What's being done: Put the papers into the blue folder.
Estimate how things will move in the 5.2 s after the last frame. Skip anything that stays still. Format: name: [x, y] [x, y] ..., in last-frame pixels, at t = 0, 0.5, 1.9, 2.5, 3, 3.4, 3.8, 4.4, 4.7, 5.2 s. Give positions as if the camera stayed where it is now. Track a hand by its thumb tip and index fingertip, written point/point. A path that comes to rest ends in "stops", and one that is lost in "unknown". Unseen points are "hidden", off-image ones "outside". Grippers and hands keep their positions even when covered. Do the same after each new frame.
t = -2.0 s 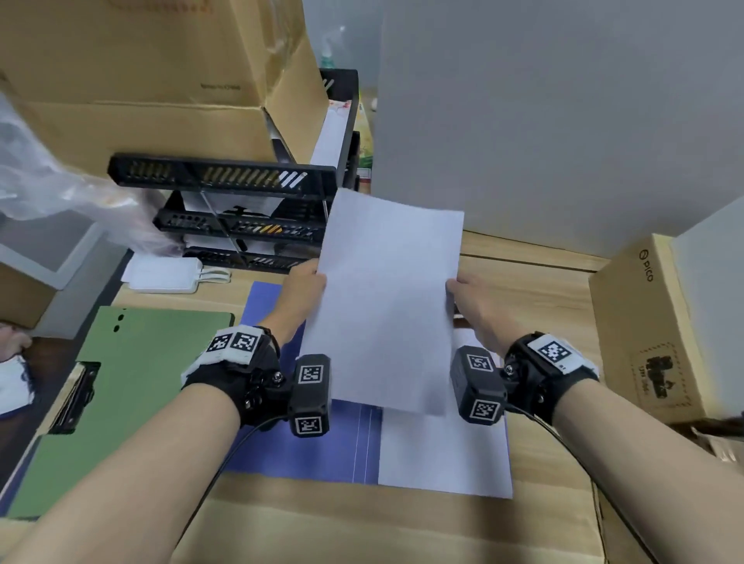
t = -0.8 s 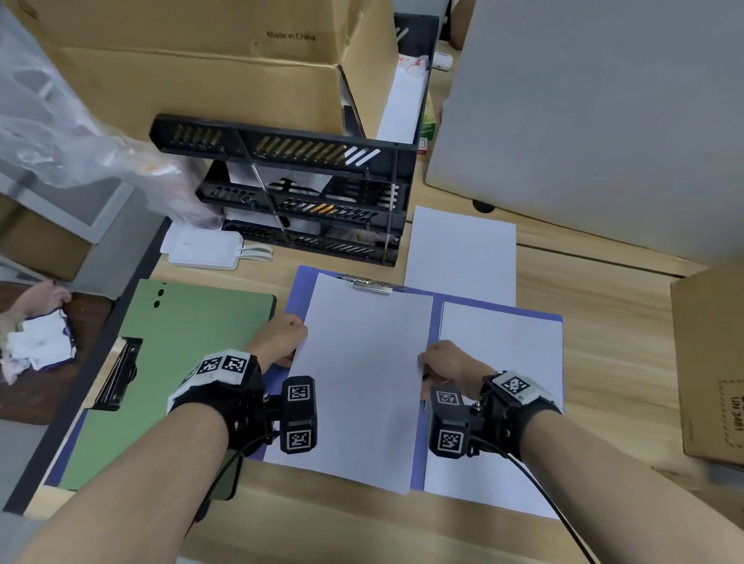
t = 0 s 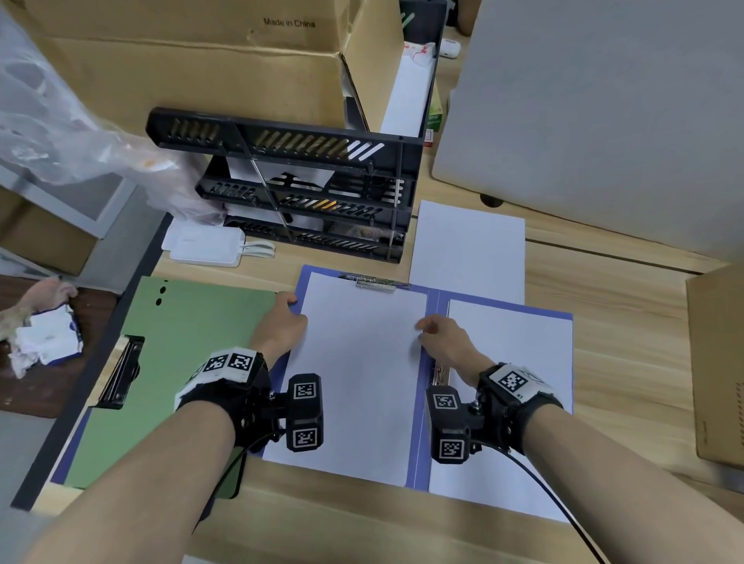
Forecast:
first sheaf of white paper: [352, 379] [354, 378] [356, 384] [358, 385] [358, 390] [389, 398] hidden hidden hidden hidden
blue folder: [427, 387] [427, 387] [427, 387] [427, 387] [435, 389] [435, 393] [486, 389] [491, 389] [486, 392] [533, 318]
left hand: [300, 320]/[297, 304] [304, 315]/[304, 312] [342, 269]/[350, 270] [332, 281]/[332, 275] [303, 298]/[305, 297] [370, 236]/[389, 265] [498, 298]/[509, 283] [457, 354]/[448, 354] [465, 371]/[458, 366] [532, 284]/[511, 272]
right hand: [427, 337]/[416, 329] [424, 331]/[415, 321] [436, 307]/[432, 321] [437, 309]/[432, 320] [424, 322]/[421, 327] [420, 299]/[415, 305] [524, 312]/[501, 312] [598, 437]/[584, 436] [592, 437]/[585, 439] [630, 403]/[618, 419]

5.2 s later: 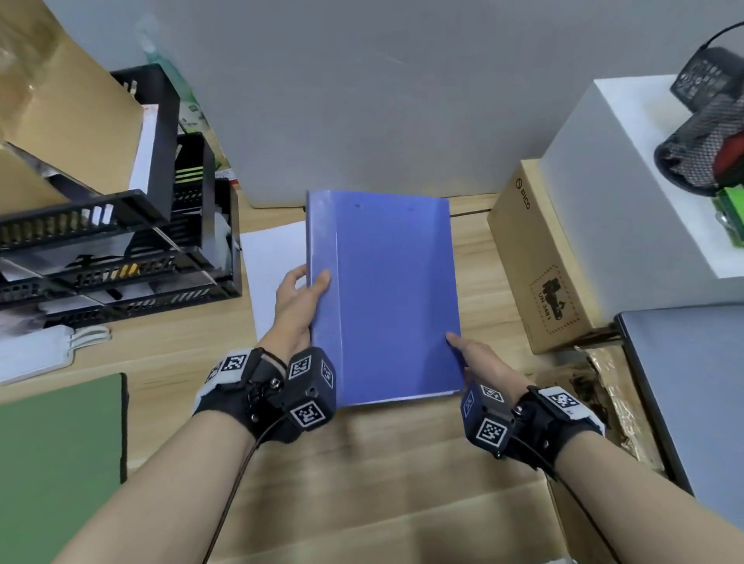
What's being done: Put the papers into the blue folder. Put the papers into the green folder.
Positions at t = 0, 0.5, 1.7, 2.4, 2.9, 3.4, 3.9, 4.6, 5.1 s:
blue folder: [384, 297] [430, 291] [454, 290] stops
green folder with black lining: [56, 465] [56, 465] [56, 465] [60, 479] [98, 458] [86, 463] [83, 479] [187, 434] [341, 416]
left hand: [329, 273]/[317, 268] [389, 290]/[387, 267] [299, 320]/[314, 321] [14, 502]/outside [42, 442]/outside [51, 456]/outside outside [56, 416]/[105, 434] [285, 398]/[288, 402]
right hand: [451, 336]/[446, 354] [488, 350]/[482, 348] [359, 331]/[355, 334] [148, 437]/[143, 447] [146, 420]/[142, 431] [137, 427]/[130, 440] [124, 424]/[128, 436] [244, 383]/[237, 389] [405, 383]/[398, 387]

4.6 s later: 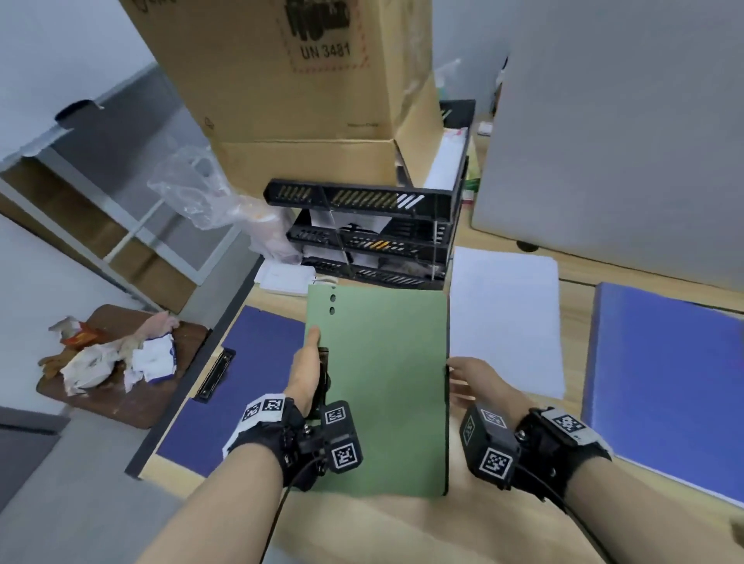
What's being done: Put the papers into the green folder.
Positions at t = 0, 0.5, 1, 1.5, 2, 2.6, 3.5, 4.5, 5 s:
green folder with black lining: [381, 386] [512, 445] [529, 454] [519, 455] [502, 468] [513, 453] [427, 428] [435, 444] [435, 444]
second sheaf of white paper: [507, 319] [507, 319] [507, 319] [507, 319] [507, 319] [507, 319] [507, 319] [498, 293] [502, 292]
left hand: [316, 327]/[334, 356] [463, 399]/[467, 404] [473, 391]/[462, 396] [536, 385]/[543, 345] [549, 378]/[546, 371] [541, 305]/[531, 328] [349, 316]/[357, 298] [450, 312]/[449, 307] [454, 306]/[456, 301]
right hand: [445, 368]/[438, 370] [593, 448]/[584, 448] [608, 441]/[599, 444] [610, 454]/[593, 453] [612, 443]/[608, 435] [572, 346]/[539, 350] [453, 331]/[446, 337] [550, 337]/[546, 338] [553, 329]/[561, 326]

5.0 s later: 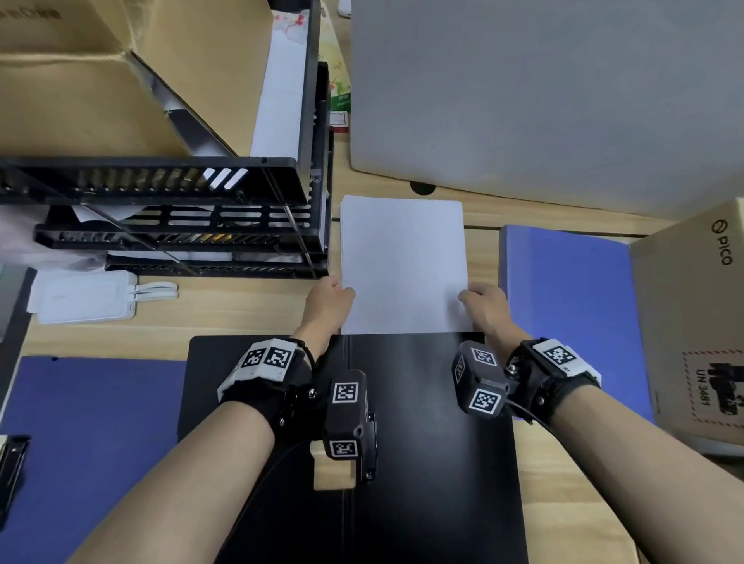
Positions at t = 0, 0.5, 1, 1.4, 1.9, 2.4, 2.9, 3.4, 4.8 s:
second sheaf of white paper: [405, 267] [413, 263] [425, 253] [461, 237] [487, 250] [447, 310] [449, 333] [460, 323] [469, 450]
left hand: [348, 295]/[350, 288] [353, 297]/[358, 276] [368, 285]/[374, 268] [383, 261]/[398, 250] [378, 297]/[401, 266] [357, 345]/[375, 313] [374, 346]/[392, 324] [388, 327]/[405, 297] [381, 438]/[367, 407]
right hand: [465, 301]/[475, 300] [469, 296]/[463, 293] [475, 282]/[466, 274] [512, 254]/[521, 242] [563, 293]/[568, 267] [538, 346]/[509, 323] [538, 356]/[512, 342] [530, 356]/[505, 347] [532, 434]/[509, 434]

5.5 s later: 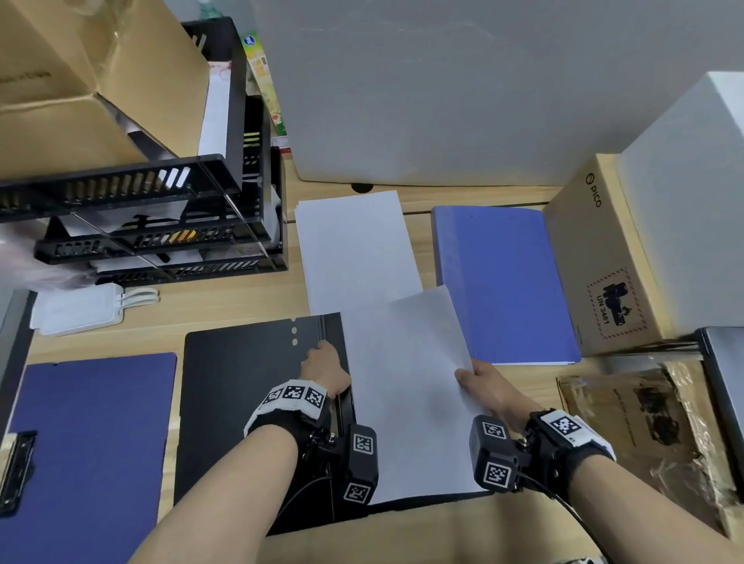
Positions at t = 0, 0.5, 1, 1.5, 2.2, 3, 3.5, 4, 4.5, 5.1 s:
green folder with black lining: [323, 416] [323, 416] [323, 416] [323, 416] [323, 416] [323, 416] [323, 416] [345, 417] [336, 417] [390, 409]
second sheaf of white paper: [414, 395] [413, 397] [413, 399] [402, 394] [400, 400] [403, 405] [400, 411] stops
left hand: [341, 378]/[322, 353] [356, 386]/[328, 356] [354, 387]/[330, 354] [354, 387]/[331, 358] [355, 387]/[331, 361] [359, 389]/[328, 358] [243, 359]/[230, 351] [224, 372]/[197, 378] [225, 344]/[230, 326] [377, 299]/[391, 301]
right hand: [462, 373]/[444, 373] [463, 375]/[447, 374] [462, 374]/[445, 370] [450, 368]/[438, 374] [447, 375]/[433, 377] [452, 382]/[457, 375] [386, 352]/[378, 359] [355, 371]/[354, 367] [360, 379]/[350, 380] [401, 316]/[388, 307]

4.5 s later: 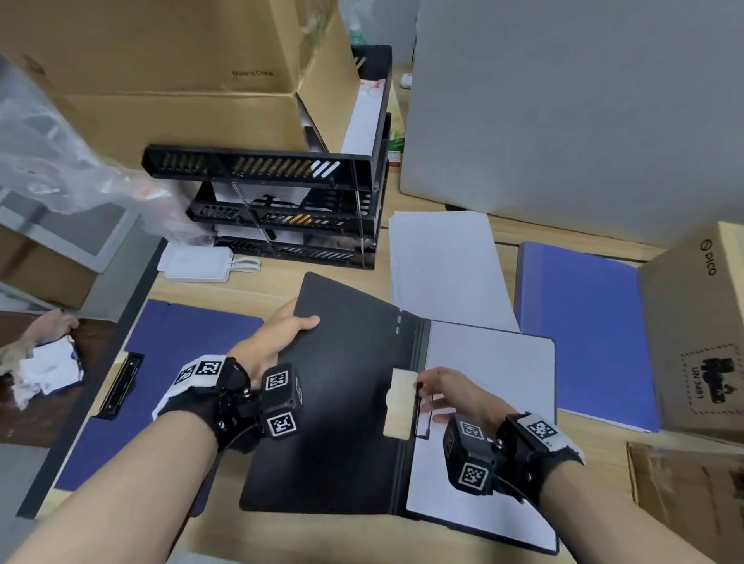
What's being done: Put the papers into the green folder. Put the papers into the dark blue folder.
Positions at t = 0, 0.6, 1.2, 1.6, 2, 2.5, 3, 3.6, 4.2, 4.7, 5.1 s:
green folder with black lining: [401, 413] [459, 419] [475, 425] [503, 378] [496, 315] [561, 324] [577, 334] [587, 326] stops
third sheaf of white paper: [449, 270] [449, 270] [449, 270] [449, 270] [449, 270] [449, 270] [449, 270] [448, 276] [445, 278] [441, 316] [434, 307]
left hand: [319, 319]/[325, 305] [474, 310]/[483, 316] [434, 362]/[436, 364] [472, 335]/[476, 341] [475, 296]/[468, 291] [523, 332]/[520, 299] [527, 340]/[534, 314] [382, 296]/[391, 291] [395, 295]/[404, 287] [376, 322]/[384, 316] [294, 323]/[301, 315]
right hand: [427, 385]/[416, 384] [493, 331]/[479, 320] [540, 427]/[529, 438] [586, 383]/[572, 383] [566, 376]/[557, 383] [580, 402]/[573, 405] [572, 401]/[567, 414] [487, 303]/[489, 297] [473, 308]/[483, 312] [479, 338]/[485, 334] [385, 324]/[379, 331]

